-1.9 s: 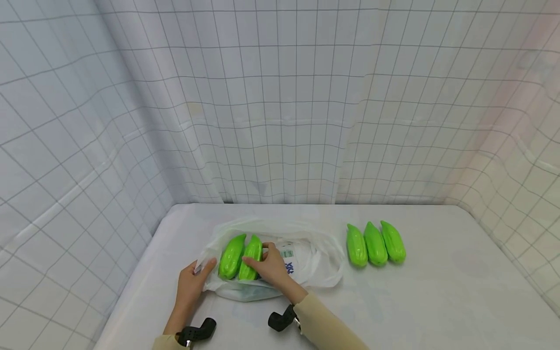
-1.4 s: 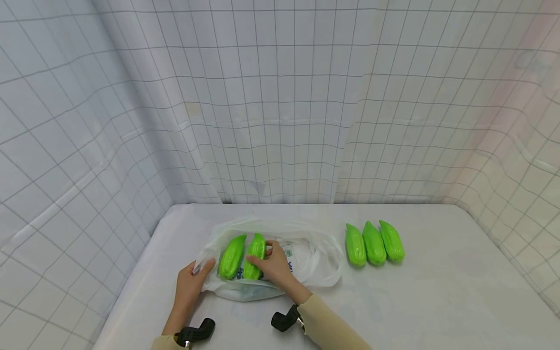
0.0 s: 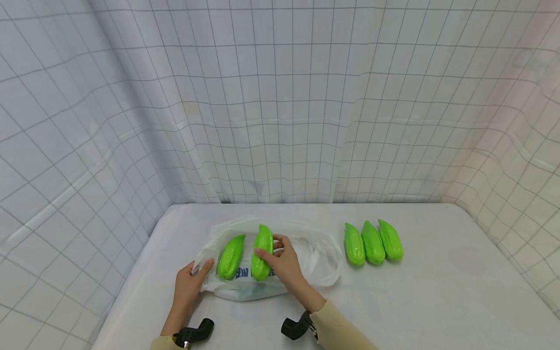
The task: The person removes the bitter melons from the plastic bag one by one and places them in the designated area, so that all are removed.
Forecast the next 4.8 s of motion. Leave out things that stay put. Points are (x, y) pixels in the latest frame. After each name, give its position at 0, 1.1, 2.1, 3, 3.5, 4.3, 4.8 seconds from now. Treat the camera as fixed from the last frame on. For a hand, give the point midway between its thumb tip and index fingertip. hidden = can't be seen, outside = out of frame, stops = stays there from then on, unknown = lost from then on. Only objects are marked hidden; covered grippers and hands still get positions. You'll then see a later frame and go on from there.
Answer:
green bitter melon: (263, 253) (280, 252) (299, 251) (321, 254) (334, 260) (357, 270) (365, 275)
right hand: (255, 242) (273, 241) (293, 241) (315, 246) (328, 251) (350, 259) (357, 264)

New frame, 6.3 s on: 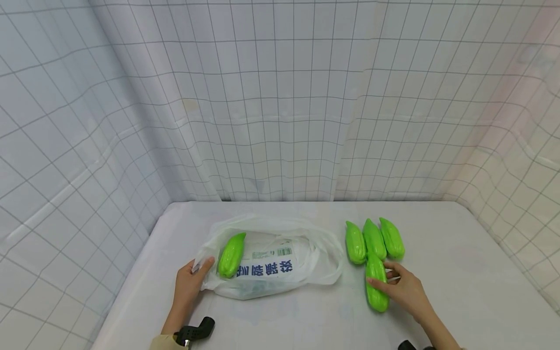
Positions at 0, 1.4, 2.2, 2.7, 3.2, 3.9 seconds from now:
right hand: (367, 271) (366, 273) (367, 273) (367, 272) (368, 270) (375, 262)

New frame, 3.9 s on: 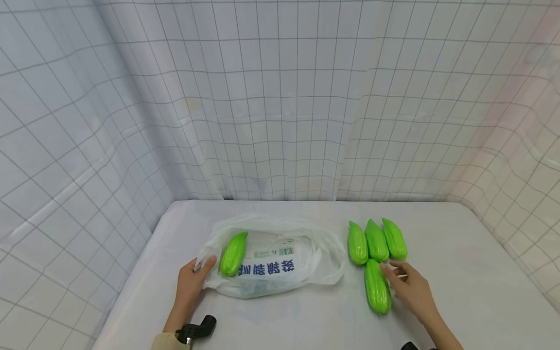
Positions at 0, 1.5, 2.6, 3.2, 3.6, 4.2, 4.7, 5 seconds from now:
right hand: (377, 263) (367, 248) (329, 237) (306, 233) (297, 231) (285, 235) (272, 237) (263, 240)

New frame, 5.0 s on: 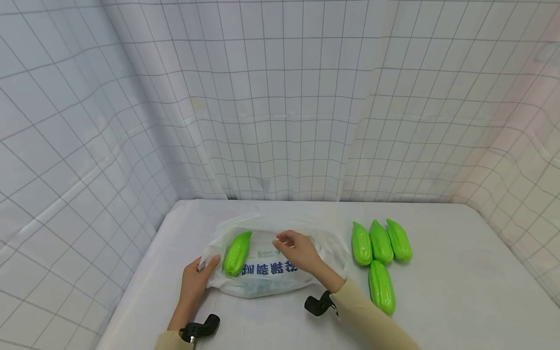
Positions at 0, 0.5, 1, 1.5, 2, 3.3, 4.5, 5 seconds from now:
right hand: (267, 239) (256, 240) (249, 245) (241, 246) (239, 244) (232, 248) (236, 250) (238, 249)

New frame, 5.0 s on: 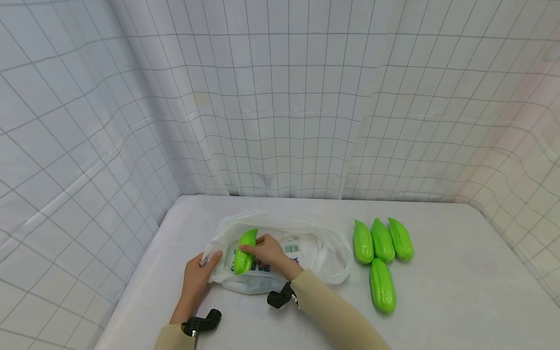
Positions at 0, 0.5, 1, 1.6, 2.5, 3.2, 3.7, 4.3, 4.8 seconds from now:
green bitter melon: (245, 252) (248, 251) (251, 251) (257, 252) (276, 244) (305, 241) (324, 240) (357, 239) (377, 242)
right hand: (239, 245) (242, 244) (244, 244) (250, 241) (268, 233) (298, 229) (317, 229) (350, 227) (370, 230)

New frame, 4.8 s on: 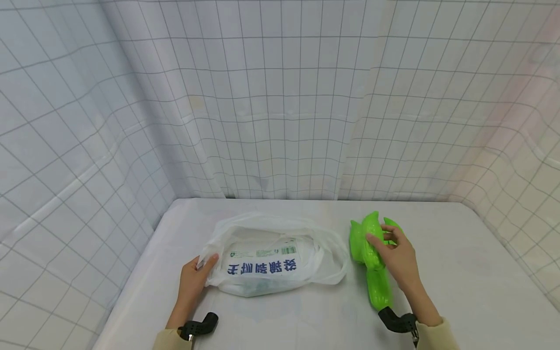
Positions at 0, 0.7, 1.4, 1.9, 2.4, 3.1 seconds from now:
green bitter melon: (373, 242) (393, 259) (399, 273) (401, 279) stops
right hand: (365, 230) (384, 247) (388, 260) (389, 267) stops

